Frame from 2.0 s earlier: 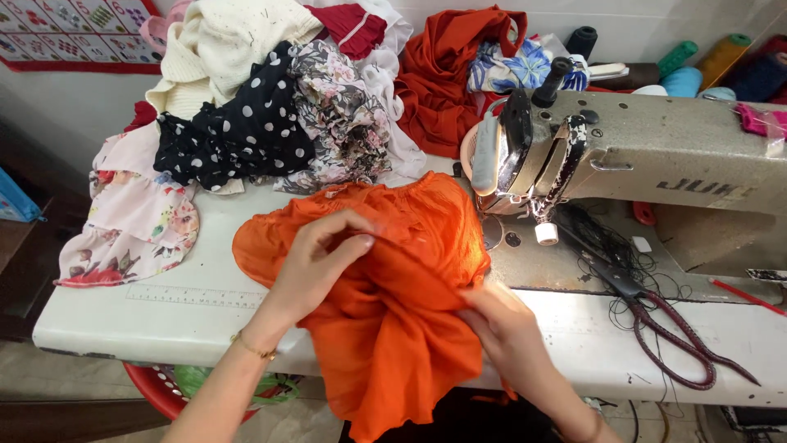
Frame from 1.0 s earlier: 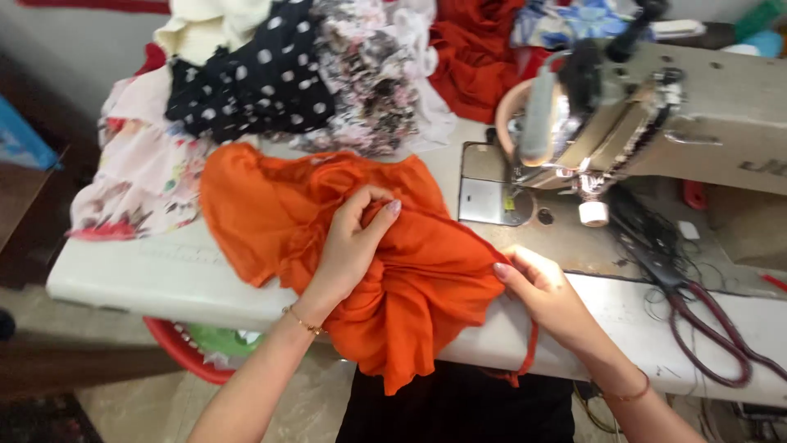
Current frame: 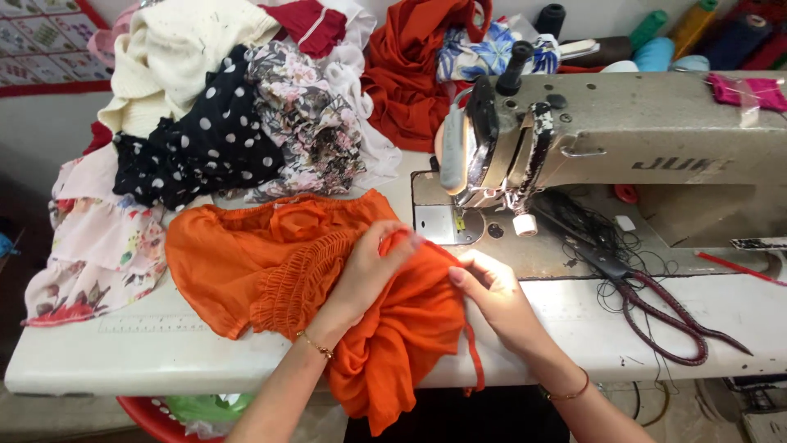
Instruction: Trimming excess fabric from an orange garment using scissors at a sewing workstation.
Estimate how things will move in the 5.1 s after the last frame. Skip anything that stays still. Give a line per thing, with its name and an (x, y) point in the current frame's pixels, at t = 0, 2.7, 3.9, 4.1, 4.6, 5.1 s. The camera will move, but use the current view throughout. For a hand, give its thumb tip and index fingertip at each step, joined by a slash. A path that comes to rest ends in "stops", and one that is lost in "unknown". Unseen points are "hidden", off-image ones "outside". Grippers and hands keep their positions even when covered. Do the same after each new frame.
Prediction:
large dark tailor's scissors: (625, 281) (501, 377) (514, 378) (516, 379) (523, 381) (528, 384)
left hand: (413, 243)/(410, 236) (439, 262)/(427, 243) (430, 251)/(421, 244) (430, 252)/(422, 244) (433, 256)/(425, 245) (434, 258)/(428, 246)
right hand: (454, 273)/(444, 270) (519, 424)/(515, 386) (536, 421)/(524, 386) (540, 421)/(529, 388) (553, 420)/(537, 389) (561, 420)/(542, 389)

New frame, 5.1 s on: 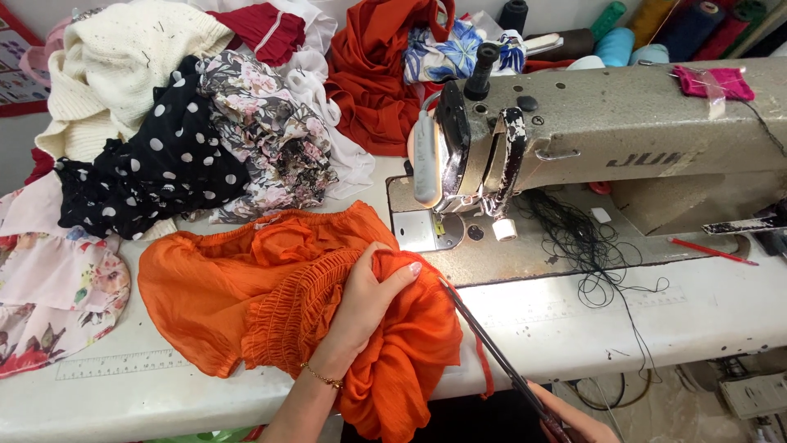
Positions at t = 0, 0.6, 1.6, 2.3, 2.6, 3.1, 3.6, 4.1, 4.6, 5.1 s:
orange garment: (325, 308) (324, 304) (325, 303) (313, 293) (311, 304) (309, 305) (307, 304) (316, 306) stops
left hand: (413, 268)/(407, 256) (427, 285)/(406, 267) (432, 295)/(413, 275) (387, 269)/(380, 271) (405, 269)/(383, 274) (412, 291)/(405, 267) (416, 290)/(400, 271) (428, 300)/(418, 273) (427, 300)/(423, 271) (432, 301)/(425, 272)
right hand: (552, 415)/(532, 385) (560, 416)/(540, 383) (560, 430)/(542, 375) (553, 423)/(537, 375) (546, 414)/(531, 378) (549, 414)/(533, 380) (554, 411)/(537, 375) (544, 414)/(523, 371) (547, 419)/(523, 374) (556, 425)/(526, 382)

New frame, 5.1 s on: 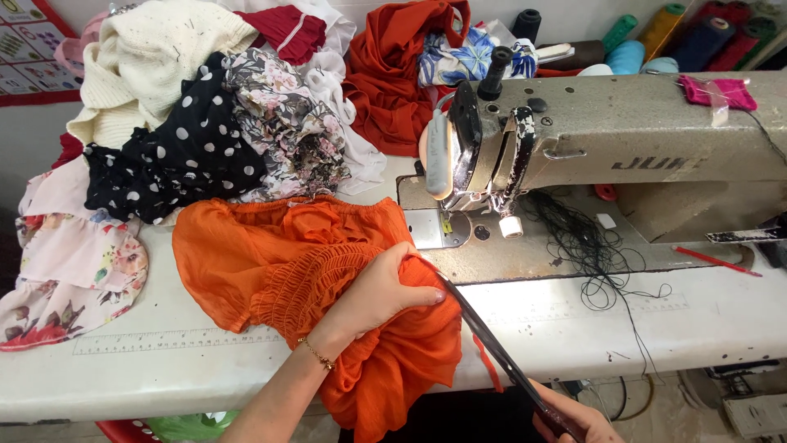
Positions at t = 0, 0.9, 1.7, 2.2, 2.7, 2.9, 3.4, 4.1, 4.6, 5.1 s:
orange garment: (331, 293) (335, 288) (336, 291) (335, 291) (336, 290) (336, 290) (328, 284) (315, 293) (326, 297) (342, 295)
large dark tailor's scissors: (516, 377) (519, 375) (516, 374) (515, 370) (515, 371) (516, 371) (561, 358) (591, 283) (613, 265) (611, 271)
left hand: (441, 294)/(435, 267) (441, 298)/(437, 268) (444, 311)/(444, 275) (445, 312)/(450, 271) (446, 313)/(449, 277) (446, 313)/(447, 280) (440, 296)/(421, 261) (342, 352)/(331, 346) (327, 352)/(284, 335) (305, 354)/(307, 330)
right hand: (558, 426)/(528, 384) (549, 420)/(528, 374) (546, 417)/(530, 379) (546, 423)/(529, 380) (549, 423)/(529, 376) (553, 423)/(531, 377) (586, 406)/(577, 350) (597, 314)/(601, 260) (623, 288)/(623, 247) (447, 336)/(445, 305)

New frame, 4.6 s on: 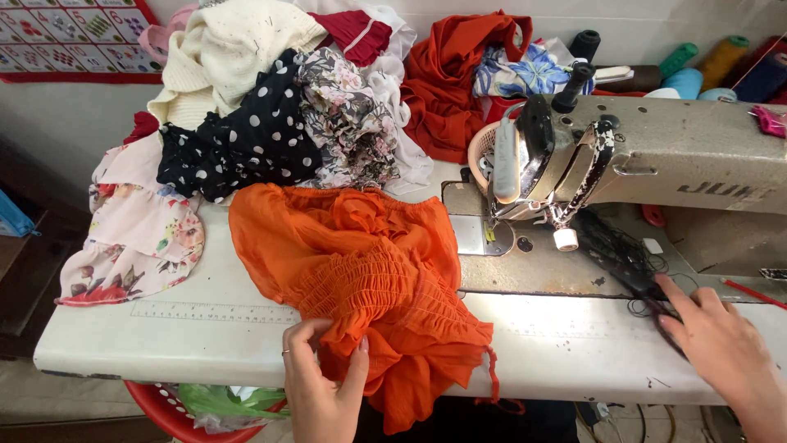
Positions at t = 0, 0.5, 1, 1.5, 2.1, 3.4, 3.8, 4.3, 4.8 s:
orange garment: (366, 289) (380, 290) (383, 317) (392, 313) (377, 293) (386, 284) (391, 279) (388, 283) (394, 284)
large dark tailor's scissors: (652, 295) (653, 300) (653, 300) (653, 300) (653, 300) (653, 300) (659, 305) (666, 361) (559, 433)
left hand: (363, 343)/(324, 320) (341, 342)/(343, 320) (252, 238)/(218, 241) (374, 313)/(356, 264) (432, 337)/(433, 324) (456, 275)/(443, 282) (484, 291)/(469, 290) (472, 289)/(467, 295) (495, 319)/(471, 283)
right hand: (661, 321)/(664, 279) (479, 343)/(480, 312) (548, 273)/(530, 271) (496, 299)/(488, 286) (501, 328)/(509, 311) (594, 326)/(591, 306) (679, 343)/(688, 302) (669, 394)/(687, 347) outside

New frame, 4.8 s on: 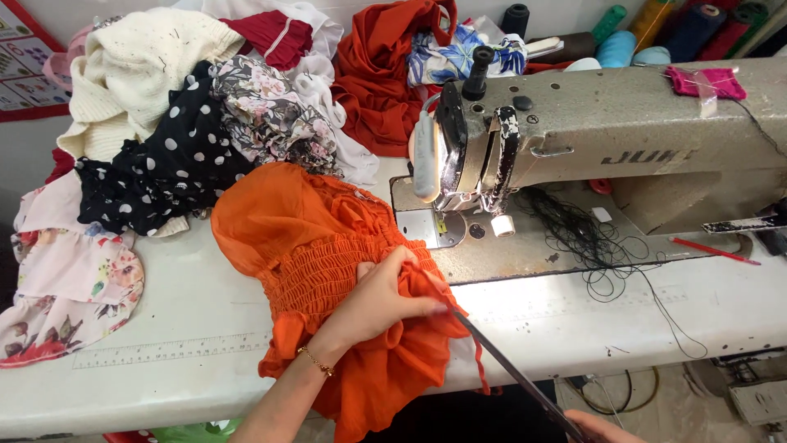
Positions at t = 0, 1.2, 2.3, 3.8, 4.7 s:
large dark tailor's scissors: (541, 399) (559, 397) (538, 385) (534, 388) (531, 386)
left hand: (442, 307)/(417, 274) (433, 289)/(416, 269) (443, 304)/(426, 280) (444, 310)/(428, 281) (448, 319)/(430, 283)
right hand: (584, 434)/(561, 409) outside/(586, 400) outside/(557, 387) outside/(551, 391) outside/(545, 391)

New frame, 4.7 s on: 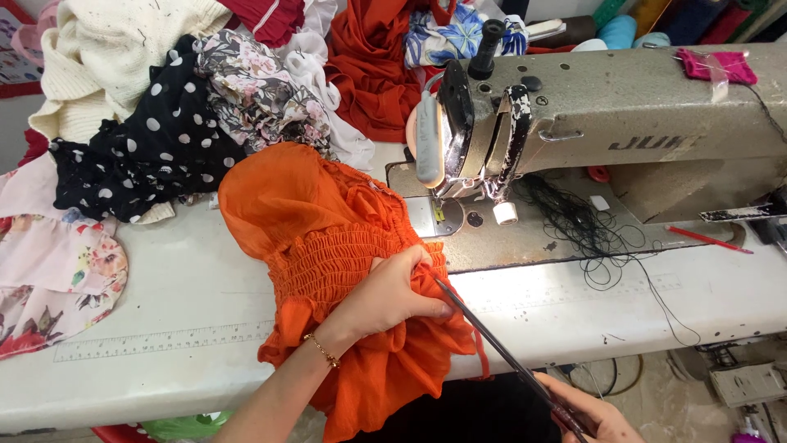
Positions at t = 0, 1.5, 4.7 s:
left hand: (448, 310)/(430, 273) (435, 283)/(423, 254) (408, 290)/(385, 265)
right hand: (560, 435)/(540, 379) (568, 414)/(547, 375) unknown

